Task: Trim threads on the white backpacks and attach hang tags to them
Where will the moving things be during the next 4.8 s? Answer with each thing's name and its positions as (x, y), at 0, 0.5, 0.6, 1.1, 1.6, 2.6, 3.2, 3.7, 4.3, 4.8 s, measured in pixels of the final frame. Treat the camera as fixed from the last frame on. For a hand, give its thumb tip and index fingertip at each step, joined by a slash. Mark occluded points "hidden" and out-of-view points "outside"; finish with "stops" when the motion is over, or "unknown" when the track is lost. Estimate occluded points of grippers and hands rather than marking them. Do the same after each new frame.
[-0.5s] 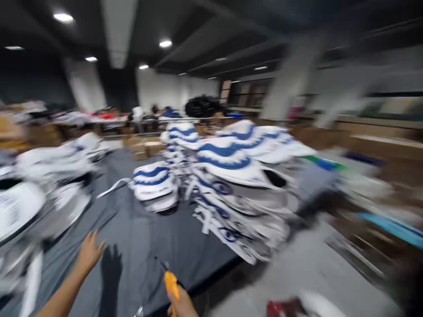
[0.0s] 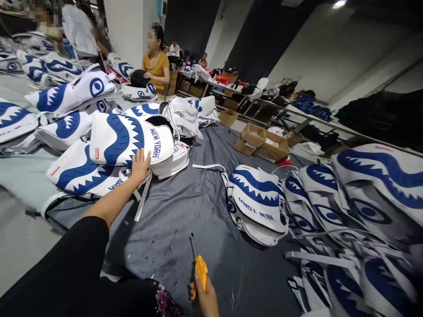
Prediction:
orange thread trimming tool: (201, 271) (204, 278) (207, 258) (262, 300) outside (261, 259) (254, 296) (262, 303) outside outside
white backpack with blue shark mouth: (131, 141) (147, 141) (165, 128) (189, 232) (190, 254) (197, 254) (197, 254) (201, 243) (202, 248) (205, 246)
left hand: (148, 169)/(147, 152) (149, 131)/(145, 133) (142, 124)/(138, 130) (201, 306)/(198, 301) (154, 245)/(148, 228) (185, 281)/(181, 249) outside/(199, 295) (188, 259)/(190, 264) (157, 244)/(164, 245) (169, 231)/(174, 245)
right hand: (195, 272)/(192, 274) (200, 272)/(198, 274) (203, 260)/(202, 261) (262, 302)/(255, 301) outside (257, 261)/(262, 263) (257, 301)/(262, 301) (267, 304)/(273, 308) outside outside

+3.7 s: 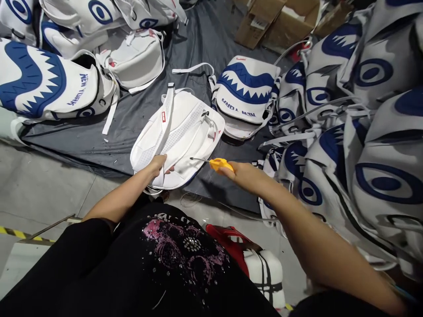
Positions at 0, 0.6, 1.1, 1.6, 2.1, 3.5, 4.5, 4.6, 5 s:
orange thread trimming tool: (220, 165) (201, 205) (179, 196) (187, 194) (180, 201) (169, 214) (159, 209) (159, 213) (157, 219)
left hand: (168, 156)/(171, 160) (137, 147)/(144, 148) (147, 137)/(152, 146) (149, 136)/(153, 145) (150, 132)/(166, 144) (139, 187)/(150, 177) (158, 181)/(177, 166) (155, 182)/(176, 170) (158, 169)/(175, 161)
right hand: (222, 162)/(229, 167) (200, 206)/(204, 211) (175, 199)/(180, 203) (181, 197)/(186, 202) (177, 205)/(179, 208) (164, 217)/(166, 222) (154, 214)/(158, 218) (156, 215)/(158, 220) (157, 222)/(156, 223)

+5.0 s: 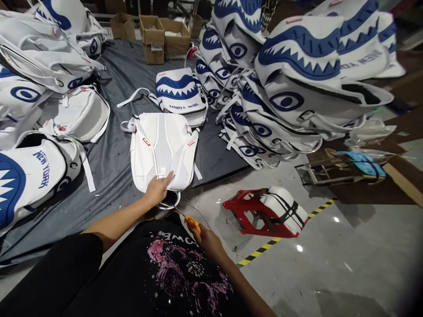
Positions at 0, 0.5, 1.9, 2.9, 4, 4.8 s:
orange thread trimming tool: (192, 225) (200, 194) (179, 199) (178, 182) hidden (201, 156)
white backpack with blue shark mouth: (163, 152) hidden (149, 149) (152, 141) (161, 111) (151, 137)
right hand: (195, 227)/(194, 230) (197, 200)/(196, 201) (183, 198)/(186, 198) (172, 185)/(176, 182) (175, 159)/(178, 158) (198, 162)/(201, 159)

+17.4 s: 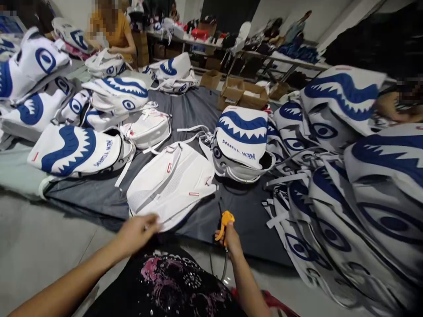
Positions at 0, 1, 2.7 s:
orange thread trimming tool: (226, 223) (179, 188) (201, 260)
left hand: (156, 223)/(157, 217) (134, 201)/(145, 213) unknown
right hand: (228, 221)/(220, 224) (178, 193)/(183, 197) (202, 265)/(206, 269)

